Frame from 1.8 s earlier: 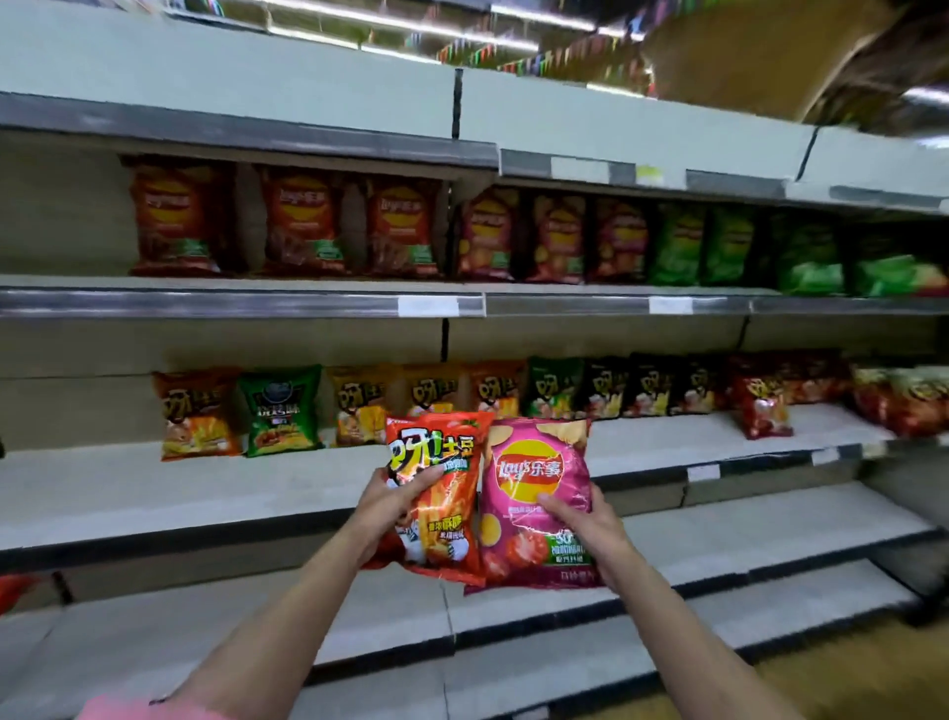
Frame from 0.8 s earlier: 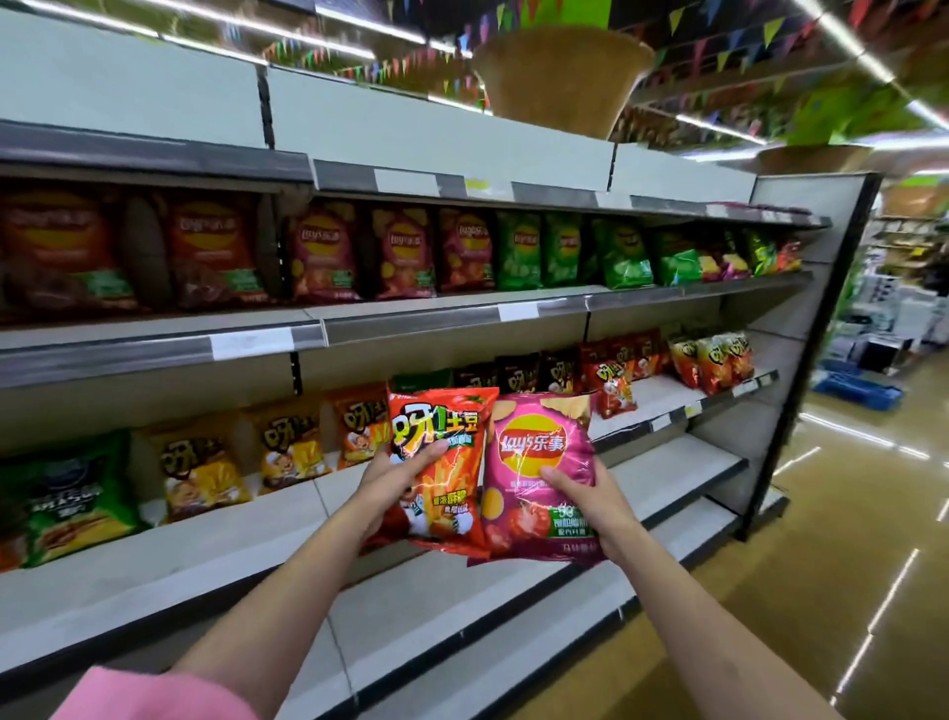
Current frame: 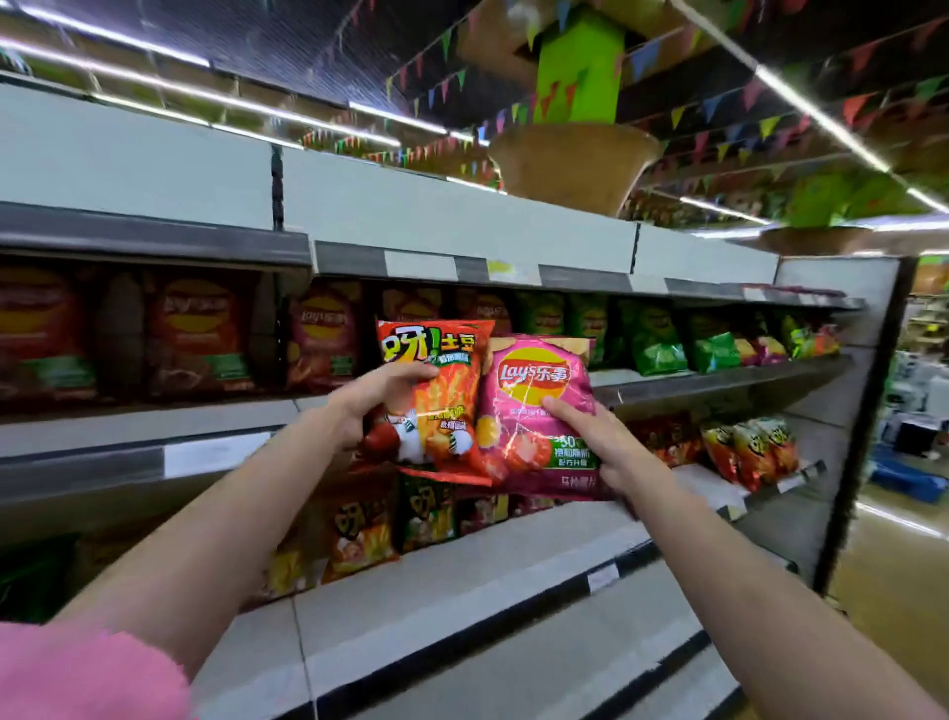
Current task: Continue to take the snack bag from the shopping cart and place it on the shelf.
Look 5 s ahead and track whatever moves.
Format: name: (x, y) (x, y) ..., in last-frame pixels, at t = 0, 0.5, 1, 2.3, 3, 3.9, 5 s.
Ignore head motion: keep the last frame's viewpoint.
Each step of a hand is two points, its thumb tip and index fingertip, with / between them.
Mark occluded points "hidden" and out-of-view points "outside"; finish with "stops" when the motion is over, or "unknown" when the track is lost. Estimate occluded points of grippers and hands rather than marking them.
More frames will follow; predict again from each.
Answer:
red Orion potato sticks bag: (432, 401) (416, 355) (452, 359) (708, 409) (768, 450) (682, 467) (665, 470)
pink Lay's chip bag: (538, 414) (514, 355) (506, 356) (478, 348) stops
left hand: (442, 380)/(444, 397) (431, 323)/(406, 347) (477, 325)/(430, 347) (734, 398)/(705, 398) (792, 431)/(755, 434) (696, 451)/(663, 457) (689, 458)/(680, 458)
right hand: (537, 403)/(544, 399) (511, 334)/(527, 345) (517, 339)/(526, 349) (730, 406)/(725, 402) (784, 444)/(786, 446) (695, 460)/(692, 460) (689, 462)/(682, 460)

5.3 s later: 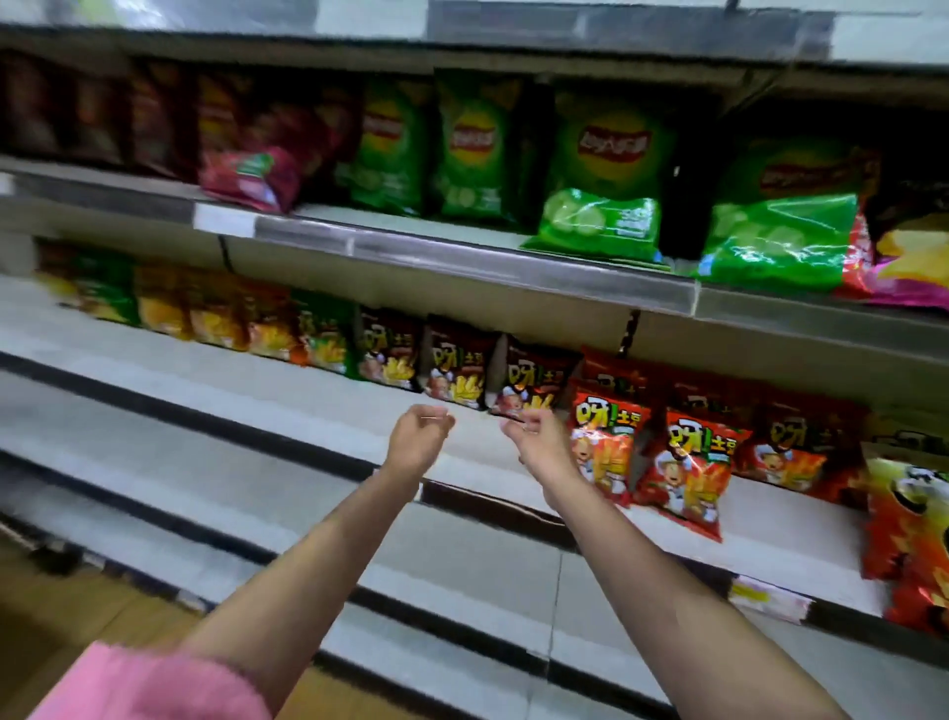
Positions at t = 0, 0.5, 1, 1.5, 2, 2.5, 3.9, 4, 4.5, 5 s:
left hand: (450, 417)/(448, 414) outside outside outside outside outside outside outside outside outside
right hand: (498, 418)/(514, 413) (118, 438)/(150, 425) outside outside outside outside outside outside outside outside

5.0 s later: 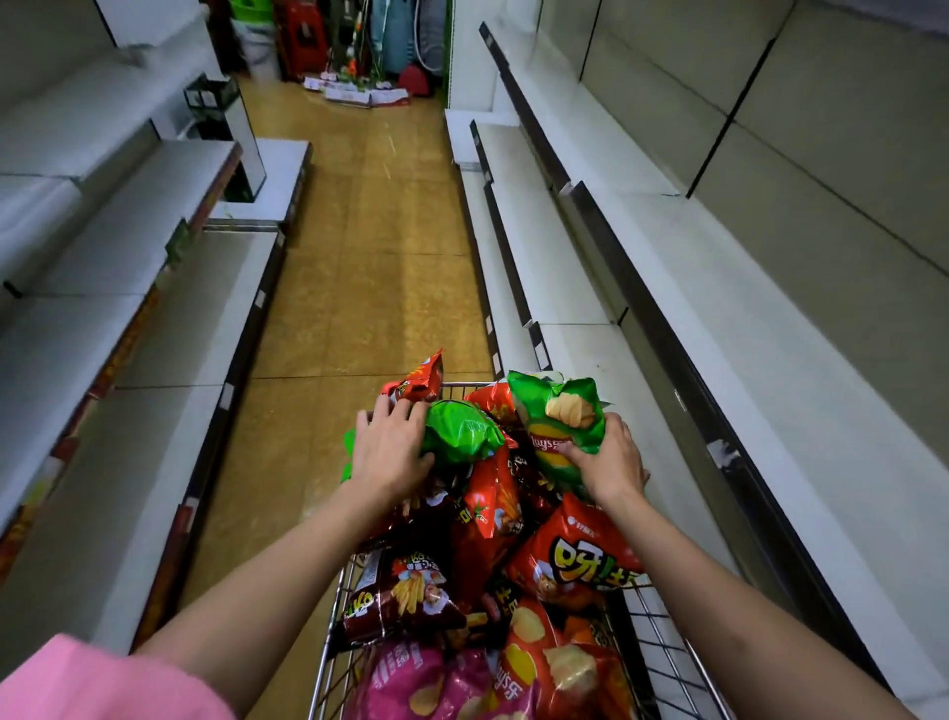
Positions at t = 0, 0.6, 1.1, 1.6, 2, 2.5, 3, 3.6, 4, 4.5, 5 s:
green Lay's chip bag: (442, 435) (439, 468) outside hidden hidden hidden hidden hidden hidden hidden hidden
green Lay's chip bag: (560, 428) (619, 467) outside hidden hidden hidden hidden hidden hidden hidden hidden
left hand: (435, 443)/(427, 396) (426, 493)/(386, 440) unknown
right hand: (559, 440)/(598, 417) (605, 486)/(658, 456) outside unknown

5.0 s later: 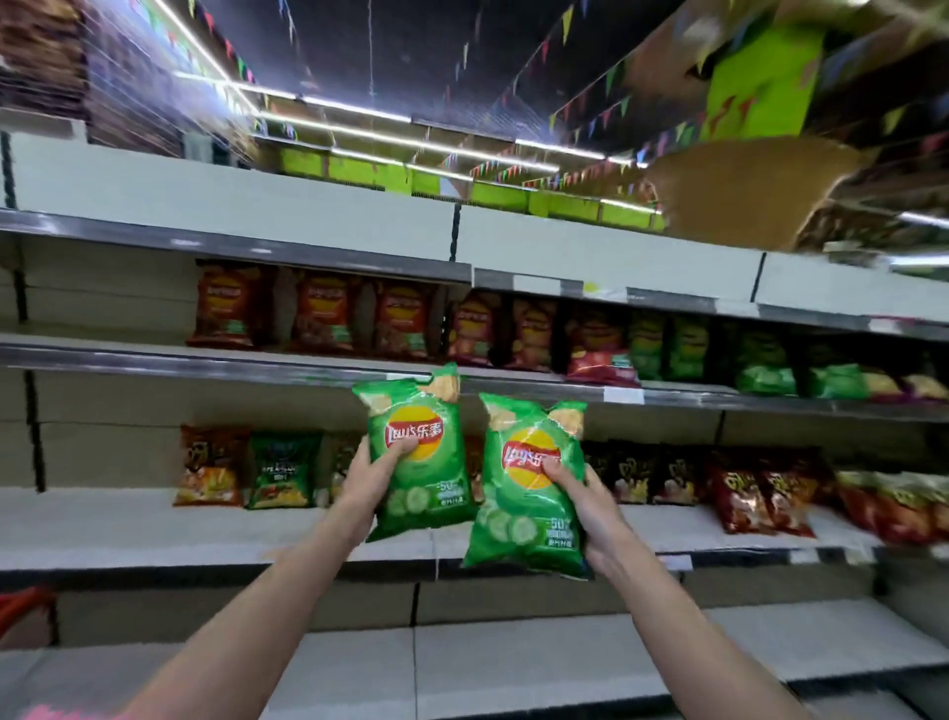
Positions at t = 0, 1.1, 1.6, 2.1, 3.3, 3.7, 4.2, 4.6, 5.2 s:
green Lay's chip bag: (417, 453) (729, 426) (703, 369) (684, 350) (701, 356) hidden hidden hidden hidden
green Lay's chip bag: (529, 484) (812, 446) (762, 393) (741, 358) (755, 360) hidden hidden hidden hidden
left hand: (418, 444)/(405, 436) (751, 409)/(722, 417) (709, 364)/(703, 372) (669, 341)/(647, 345) (590, 375)/(596, 382) (443, 444)/(452, 450) (168, 622)/(194, 618) outside outside
right hand: (536, 464)/(542, 461) (786, 450)/(827, 445) (751, 398)/(768, 395) (727, 355)/(742, 352) (640, 369)/(636, 365) (507, 423)/(504, 421) (266, 530)/(268, 521) (71, 546)/(73, 537) outside

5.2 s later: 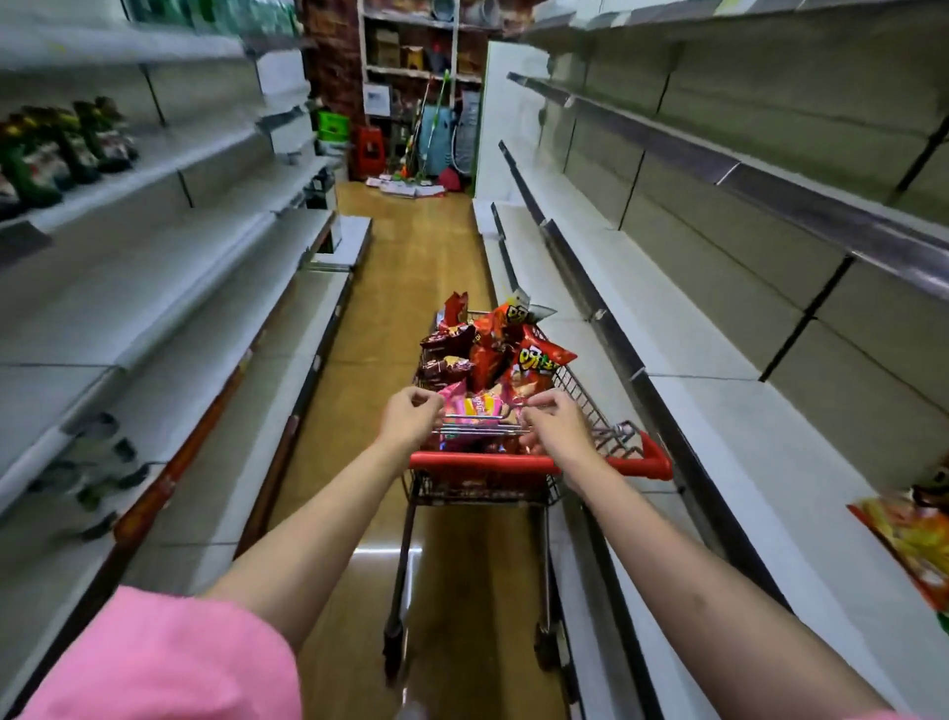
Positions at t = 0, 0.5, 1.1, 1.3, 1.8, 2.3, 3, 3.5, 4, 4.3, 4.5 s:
pink Lay's chip bag: (476, 408) (476, 408) (476, 408) (476, 408) (477, 398) (466, 365) (457, 371) (470, 331) (463, 268) (464, 257) (496, 252)
red-orange Lay's chip bag: hidden (518, 389) (518, 389) (518, 389) (518, 389) (518, 389) (510, 411) (517, 375) (515, 306) (507, 279) (524, 260)
left hand: (437, 397)/(440, 399) (433, 349)/(435, 350) (467, 381)/(463, 385) (479, 387)/(471, 382) (481, 393)/(469, 378) (473, 360)/(462, 363) (466, 359)/(450, 375) (479, 328)/(475, 339) (461, 260)/(482, 285) (473, 248)/(498, 273) (507, 243)/(523, 267)
right hand: (527, 408)/(527, 403) (505, 370)/(504, 367) (511, 381)/(511, 375) (500, 388)/(510, 388) (486, 384)/(489, 384) (516, 348)/(520, 352) (530, 385)/(533, 395) (543, 354)/(542, 358) (559, 283)/(548, 274) (571, 258)/(574, 258) (560, 283)/(588, 276)

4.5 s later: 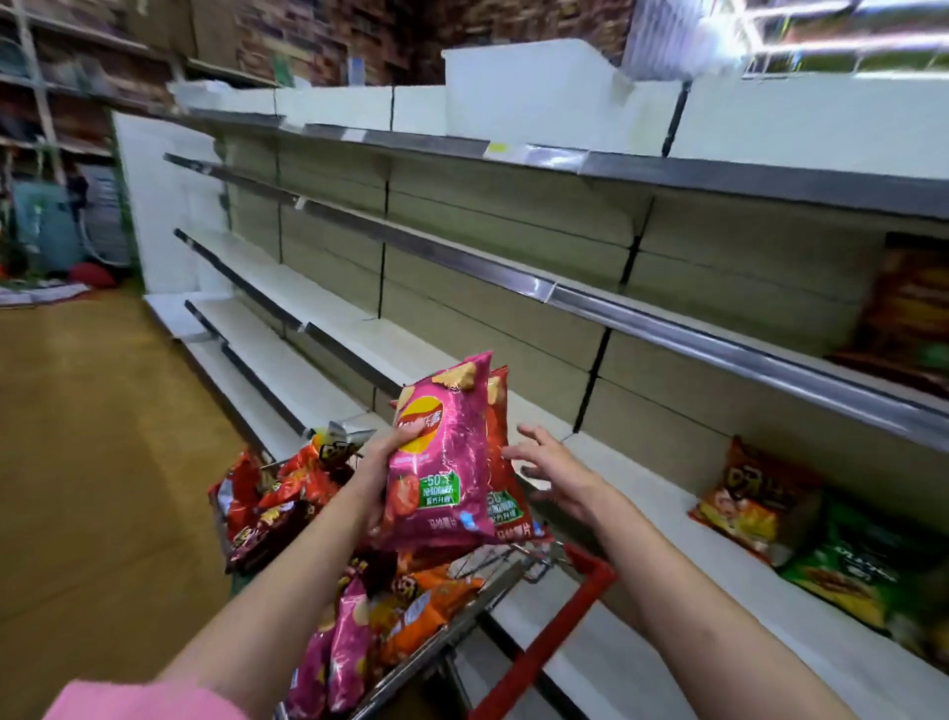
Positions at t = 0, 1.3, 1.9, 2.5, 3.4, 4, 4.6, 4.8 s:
pink Lay's chip bag: (439, 454) outside outside outside outside outside outside outside
red-orange Lay's chip bag: (501, 463) outside hidden hidden outside outside stops
left hand: (440, 435)/(444, 446) outside/(888, 696) outside outside outside outside outside outside
right hand: (500, 454)/(509, 430) outside unknown

